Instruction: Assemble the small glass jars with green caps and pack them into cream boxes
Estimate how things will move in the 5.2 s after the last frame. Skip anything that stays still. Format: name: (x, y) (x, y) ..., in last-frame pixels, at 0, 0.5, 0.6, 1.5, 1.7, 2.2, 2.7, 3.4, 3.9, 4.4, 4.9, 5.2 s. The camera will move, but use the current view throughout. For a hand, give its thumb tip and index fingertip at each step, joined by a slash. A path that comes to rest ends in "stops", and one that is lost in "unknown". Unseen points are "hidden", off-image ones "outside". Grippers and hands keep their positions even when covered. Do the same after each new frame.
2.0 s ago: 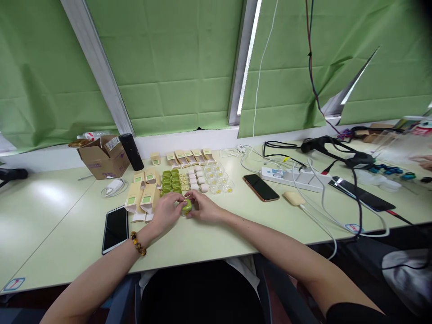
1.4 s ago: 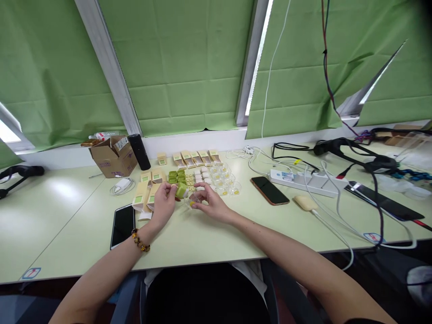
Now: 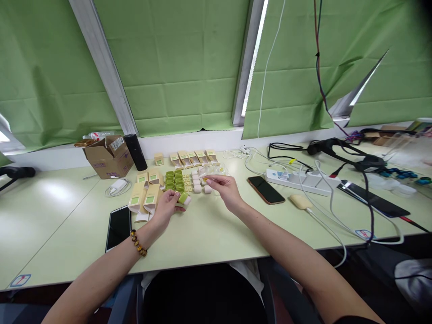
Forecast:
clear plastic jar shell: (203, 188) (207, 191) (206, 190) (231, 182) (239, 193) (235, 197) stops
small white rounded insert: (188, 201) (189, 201) (188, 201) (187, 201) (187, 200) (188, 201) (188, 201) (180, 190) (191, 185) (188, 195) stops
green cap: (183, 198) (184, 198) (184, 198) (182, 198) (183, 197) (183, 198) (183, 198) (174, 191) (178, 194) (182, 195) stops
left hand: (183, 190)/(178, 197) (183, 190)/(178, 197) (183, 190)/(178, 197) (182, 190)/(178, 196) (183, 190)/(178, 197) (183, 190)/(178, 196) (182, 190)/(178, 196) (175, 186)/(172, 190) (175, 185)/(174, 190) (184, 195)/(181, 184) (186, 195)/(186, 187) (188, 196)/(187, 188)

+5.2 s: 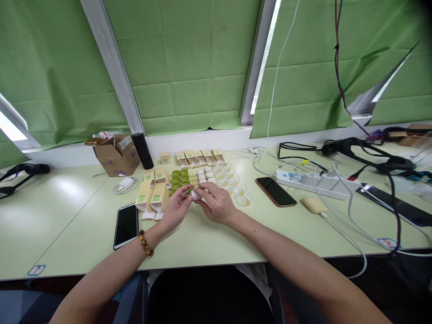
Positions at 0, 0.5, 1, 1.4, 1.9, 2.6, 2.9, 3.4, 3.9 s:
small white rounded insert: (196, 194) (195, 195) (195, 196) (195, 196) (192, 196) (198, 192) (197, 190) (211, 176) (212, 177)
left hand: (194, 196)/(193, 187) (194, 199)/(194, 186) (195, 199)/(195, 188) (191, 198)/(195, 188) (187, 199)/(194, 189) (194, 198)/(192, 186) (193, 196)/(191, 186) (188, 191)/(184, 183) (188, 192)/(185, 184)
right hand: (198, 198)/(194, 190) (198, 197)/(194, 192) (197, 199)/(192, 192) (197, 199)/(192, 193) (196, 198)/(189, 192) (197, 195)/(195, 188) (196, 192)/(196, 187) (216, 173)/(212, 172) (216, 174)/(211, 171)

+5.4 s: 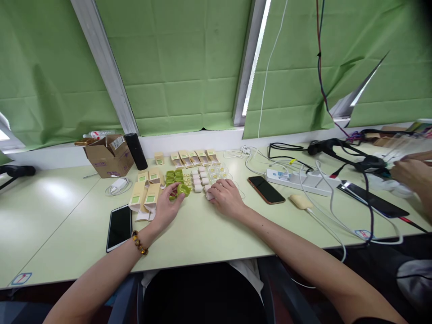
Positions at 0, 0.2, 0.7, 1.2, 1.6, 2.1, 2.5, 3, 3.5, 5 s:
left hand: (184, 193)/(180, 184) (184, 193)/(180, 184) (183, 193)/(180, 181) (183, 195)/(180, 180) (187, 198)/(181, 182) (182, 193)/(179, 183) (182, 193)/(181, 192) (181, 190)/(181, 203) (181, 192)/(182, 190) (187, 198)/(184, 182)
right hand: (212, 197)/(210, 194) (213, 198)/(210, 193) (212, 193)/(209, 180) (184, 195)/(179, 179) (188, 197)/(185, 183) (196, 188)/(191, 183) (195, 190)/(189, 184) (187, 199)/(188, 186) (189, 191)/(187, 183) (189, 197)/(188, 182)

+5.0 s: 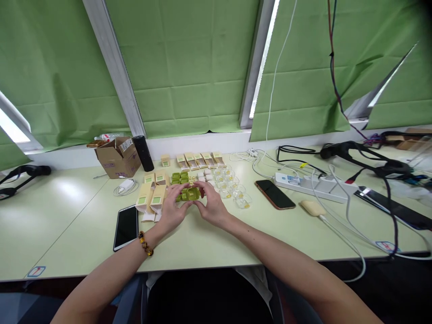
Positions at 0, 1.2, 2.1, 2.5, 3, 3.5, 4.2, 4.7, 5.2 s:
green cap: (192, 193) (192, 199) (182, 187) (183, 188) (185, 190) (185, 189) (178, 183) (185, 195) (188, 204)
left hand: (192, 200)/(190, 184) (193, 202)/(195, 191) (182, 192)/(179, 179) (184, 194)/(181, 181) (186, 195)/(182, 183) (187, 194)/(183, 183) (174, 184)/(174, 189) (184, 194)/(183, 199) (186, 207)/(183, 217)
right hand: (194, 199)/(193, 184) (198, 194)/(195, 198) (200, 191)/(198, 196) (200, 194)/(199, 199) (199, 195)/(199, 197) (199, 196)/(199, 199) (186, 221)/(192, 221) (184, 236)/(190, 235) (185, 239)/(191, 237)

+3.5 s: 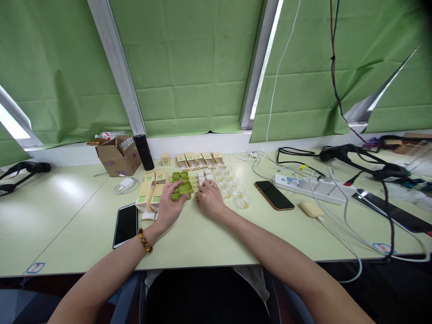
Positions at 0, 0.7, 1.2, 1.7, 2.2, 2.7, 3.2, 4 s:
green cap: (186, 188) (178, 182) (185, 194) (188, 203) stops
left hand: (187, 193)/(183, 182) (174, 183)/(175, 188) (184, 193)/(183, 198) (185, 206)/(182, 216) (183, 208)/(181, 217) (183, 208)/(182, 217) (184, 206)/(184, 210) (167, 166)/(164, 159)
right hand: (199, 195)/(199, 198) (185, 220)/(191, 220) (184, 235)/(190, 234) stops

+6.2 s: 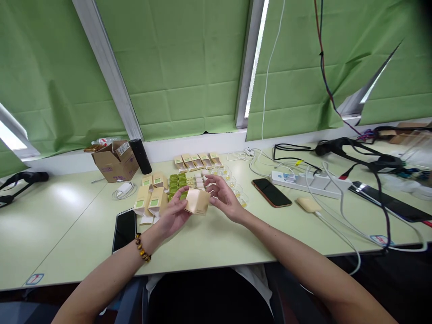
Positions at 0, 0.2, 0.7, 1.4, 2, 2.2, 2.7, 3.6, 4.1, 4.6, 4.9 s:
cream box with green label: (197, 202) (198, 203) (196, 201) (199, 206) (201, 212) (198, 216) (199, 214) (194, 202) (197, 204) (198, 202) (200, 197)
left hand: (189, 201)/(189, 188) (197, 211)/(191, 192) (194, 211)/(189, 188) (197, 214)/(189, 193) (193, 216)/(196, 200) (185, 214)/(192, 198) (201, 226)/(195, 204) (192, 209)/(190, 195) (192, 212)/(195, 198) (191, 212)/(201, 205) (191, 209)/(189, 196)
right hand: (209, 199)/(206, 178) (202, 210)/(199, 188) (211, 209)/(199, 204) (209, 211)/(202, 197) (201, 216)/(197, 198) (208, 203)/(202, 198) (210, 204)/(204, 199) (201, 209)/(198, 191) (201, 210)/(197, 187) (203, 213)/(197, 187) (212, 193)/(216, 177)

